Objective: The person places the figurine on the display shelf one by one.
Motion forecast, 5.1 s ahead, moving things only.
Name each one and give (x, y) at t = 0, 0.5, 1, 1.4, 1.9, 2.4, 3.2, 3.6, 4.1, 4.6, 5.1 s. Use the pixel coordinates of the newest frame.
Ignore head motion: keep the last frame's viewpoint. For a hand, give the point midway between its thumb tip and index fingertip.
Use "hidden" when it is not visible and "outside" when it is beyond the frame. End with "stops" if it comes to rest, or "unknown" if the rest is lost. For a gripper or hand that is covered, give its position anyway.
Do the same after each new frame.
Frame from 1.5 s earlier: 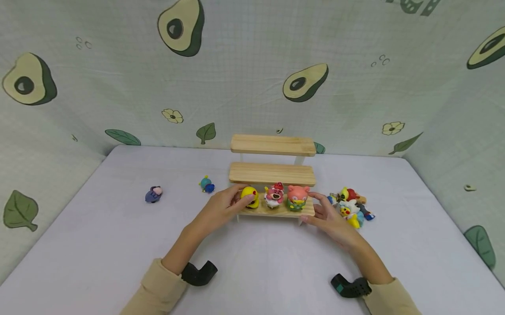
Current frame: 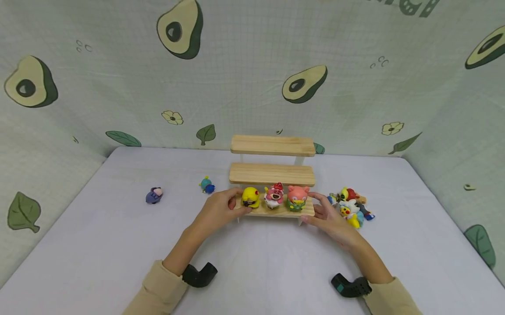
left hand: (250, 206) (249, 206) (248, 206) (242, 201) (206, 182) (172, 175) (148, 185) (148, 189) stops

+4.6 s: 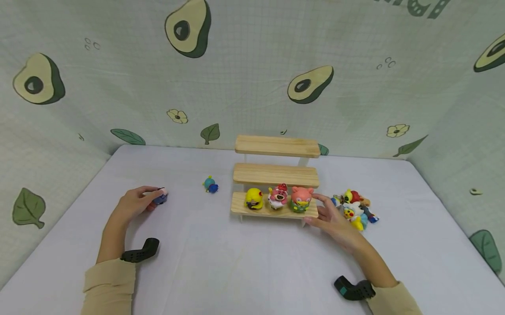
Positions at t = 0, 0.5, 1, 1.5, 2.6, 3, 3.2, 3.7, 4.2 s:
blue-purple Eeyore figurine: (161, 196) (160, 195) (161, 183) (168, 171) (223, 166) (237, 171) (241, 171) (251, 165) (255, 168)
left hand: (157, 192) (154, 190) (155, 181) (164, 172) (220, 167) (235, 172) (238, 171) (248, 166) (253, 168)

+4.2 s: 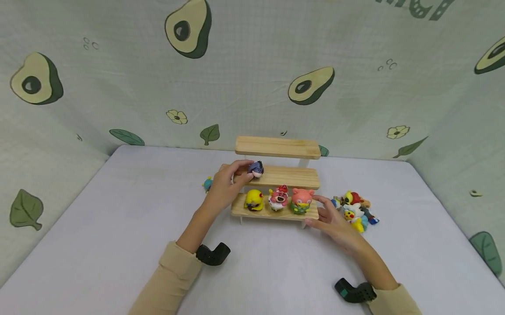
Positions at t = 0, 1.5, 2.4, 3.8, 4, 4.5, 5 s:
left hand: (254, 169) (257, 172) (254, 171) (207, 177) (209, 180) (212, 182) (211, 184)

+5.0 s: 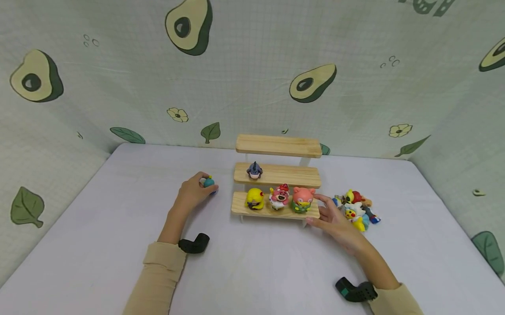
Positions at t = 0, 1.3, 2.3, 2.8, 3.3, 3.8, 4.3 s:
blue Doraemon figurine with teal hat: (209, 184) (207, 169) (215, 150) (239, 154) (269, 156) (278, 161) (290, 198)
left hand: (212, 183) (208, 167) (216, 149) (242, 154) (275, 157) (283, 163) (282, 166)

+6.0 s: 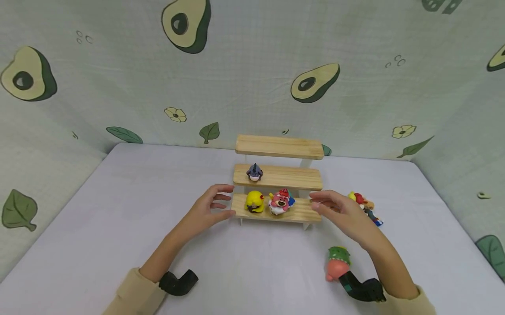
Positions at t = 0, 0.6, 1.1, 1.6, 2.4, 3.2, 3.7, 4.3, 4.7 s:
blue Doraemon figurine with teal hat: (291, 201) (290, 203) (291, 207) (291, 206) (308, 200) (285, 172) (281, 173) stops
right hand: (313, 203) (291, 199) (293, 199) (293, 199) (306, 197) (285, 173) (285, 184) (289, 179) (291, 206)

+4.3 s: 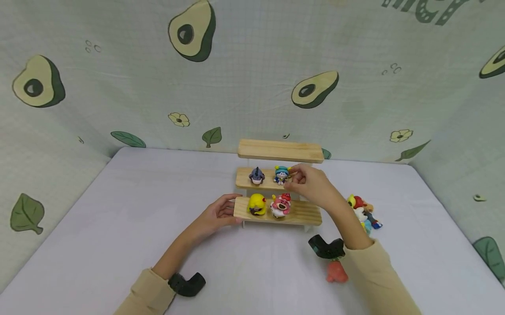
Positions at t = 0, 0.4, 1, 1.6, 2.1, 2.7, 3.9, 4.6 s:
pink Slowpoke figurine in green outfit: (337, 270) (337, 270) (337, 270) (337, 270) (337, 270) (339, 269) (307, 204) (305, 205)
right hand: (290, 181) (293, 208) (279, 212) (284, 213) (326, 254) (340, 275) (311, 201) (309, 202)

